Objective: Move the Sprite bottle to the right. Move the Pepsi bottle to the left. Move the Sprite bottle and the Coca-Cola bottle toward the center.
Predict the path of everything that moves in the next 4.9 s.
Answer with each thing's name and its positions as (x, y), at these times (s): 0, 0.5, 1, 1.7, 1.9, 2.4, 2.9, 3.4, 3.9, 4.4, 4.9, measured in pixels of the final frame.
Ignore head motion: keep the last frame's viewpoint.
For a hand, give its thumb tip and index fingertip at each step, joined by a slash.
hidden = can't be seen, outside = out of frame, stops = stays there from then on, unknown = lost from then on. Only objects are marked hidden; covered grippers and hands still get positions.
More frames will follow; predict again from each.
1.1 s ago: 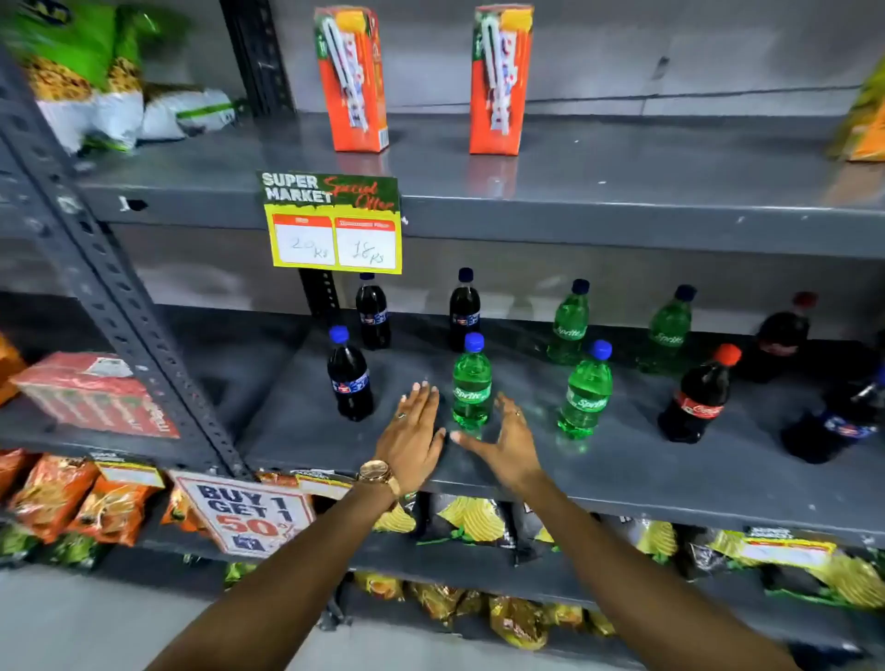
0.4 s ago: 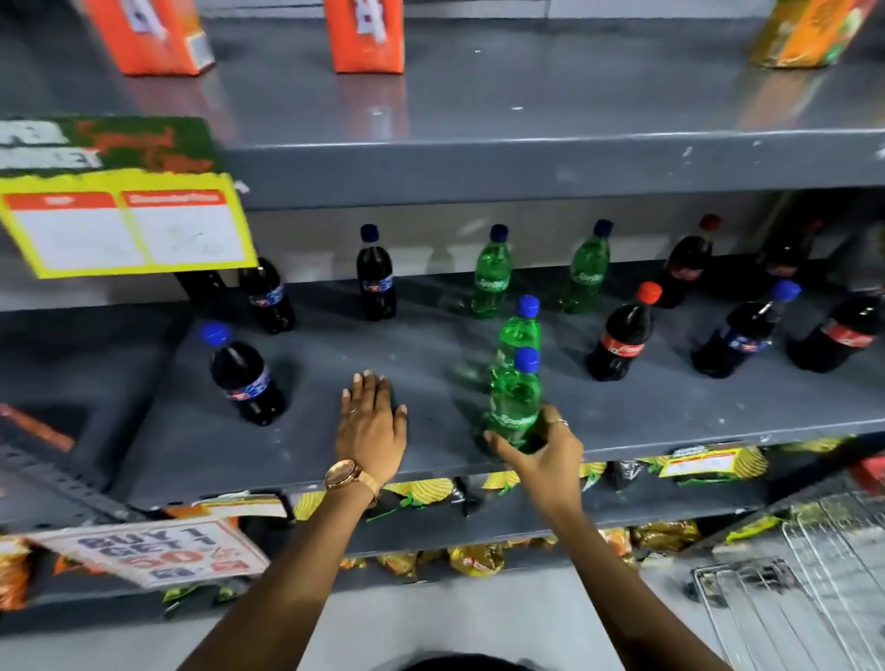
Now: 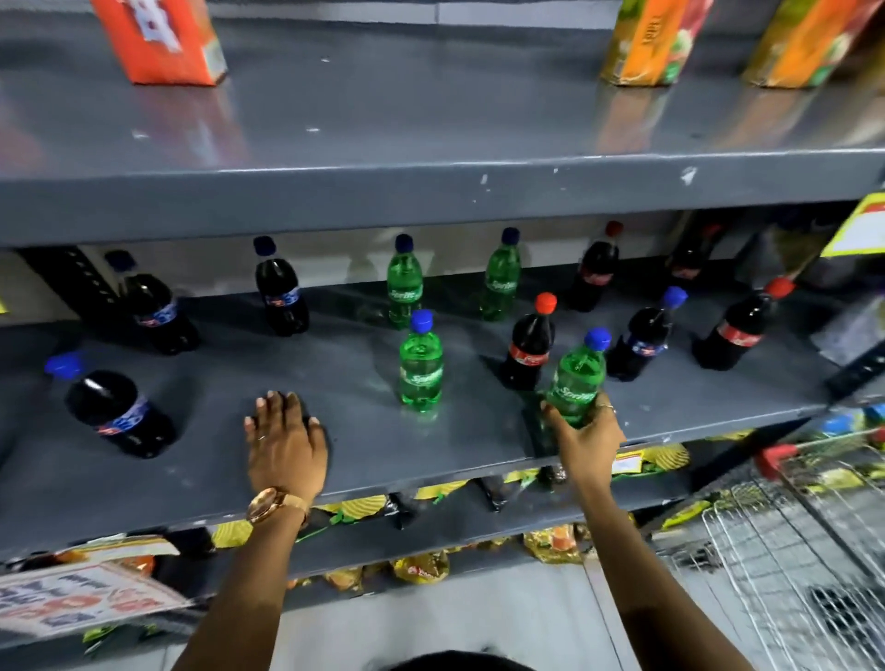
green Sprite bottle: (577, 379) (576, 356) (576, 356) (576, 356) (576, 356) (576, 356) (576, 356) (576, 356) (577, 358) (561, 392) (496, 383)
Pepsi bottle with blue cap: (644, 338) (644, 338) (648, 352) (394, 429) (325, 405) (306, 384) (295, 387) (287, 384) stops
left hand: (309, 420)/(286, 395) (310, 420)/(287, 395) (311, 420)/(289, 393) (288, 430)/(278, 395) (274, 424)/(264, 393) (266, 427)/(254, 395) (257, 431)/(249, 400) (507, 477)/(507, 443) (596, 399)/(558, 373) (588, 420)/(552, 402) (532, 403)/(495, 390)
right hand: (544, 406)/(569, 396) (594, 375)/(619, 370) (611, 371)/(638, 367) (365, 467)/(394, 435) (296, 443)/(330, 411) (286, 428)/(314, 397) (269, 439)/(310, 386) (630, 410)/(627, 404) (620, 370)/(604, 347) (586, 362)/(566, 338) (522, 378)/(537, 350)

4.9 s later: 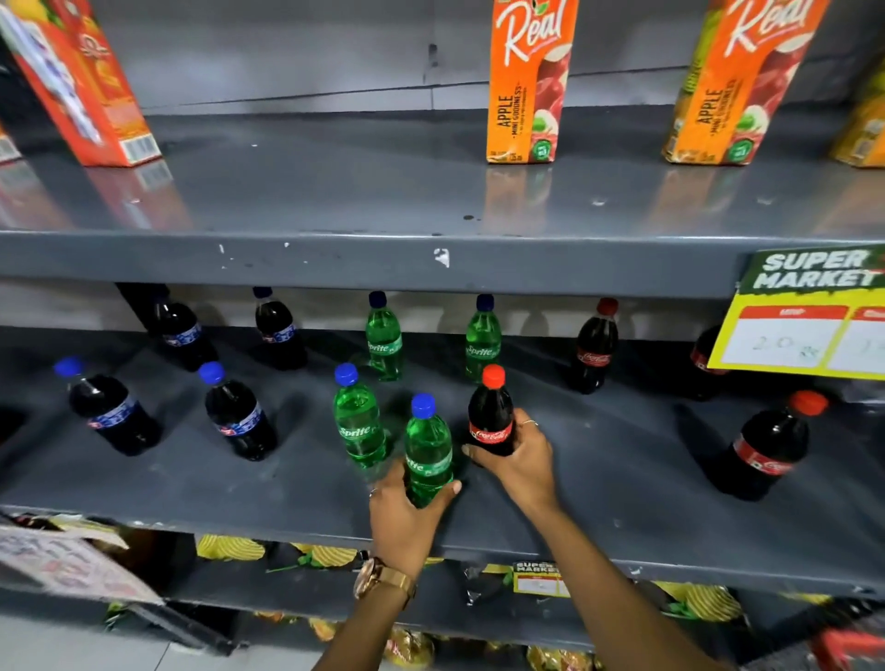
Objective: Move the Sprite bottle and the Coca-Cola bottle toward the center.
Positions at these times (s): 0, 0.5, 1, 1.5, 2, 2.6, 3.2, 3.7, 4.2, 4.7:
green Sprite bottle: (427, 452) (494, 427) stops
Coca-Cola bottle with red cap: (491, 415) (647, 418) (628, 425) (627, 426) (627, 430) (628, 430) (625, 429) (626, 432) (627, 429) (637, 452)
left hand: (461, 484)/(428, 460) (525, 467)/(490, 446) (529, 466)/(471, 439) (513, 465)/(473, 450) (512, 465)/(469, 447) (513, 465)/(469, 451) (516, 462)/(468, 451) (516, 464)/(468, 452) (515, 463)/(471, 452) (523, 484)/(465, 444)
right hand: (463, 453)/(487, 425) (592, 441)/(632, 425) (580, 461)/(620, 429) (591, 461)/(625, 441) (590, 464)/(620, 448) (589, 463)/(625, 447) (582, 463)/(623, 451) (581, 466)/(624, 455) (582, 463)/(625, 449) (629, 523)/(648, 498)

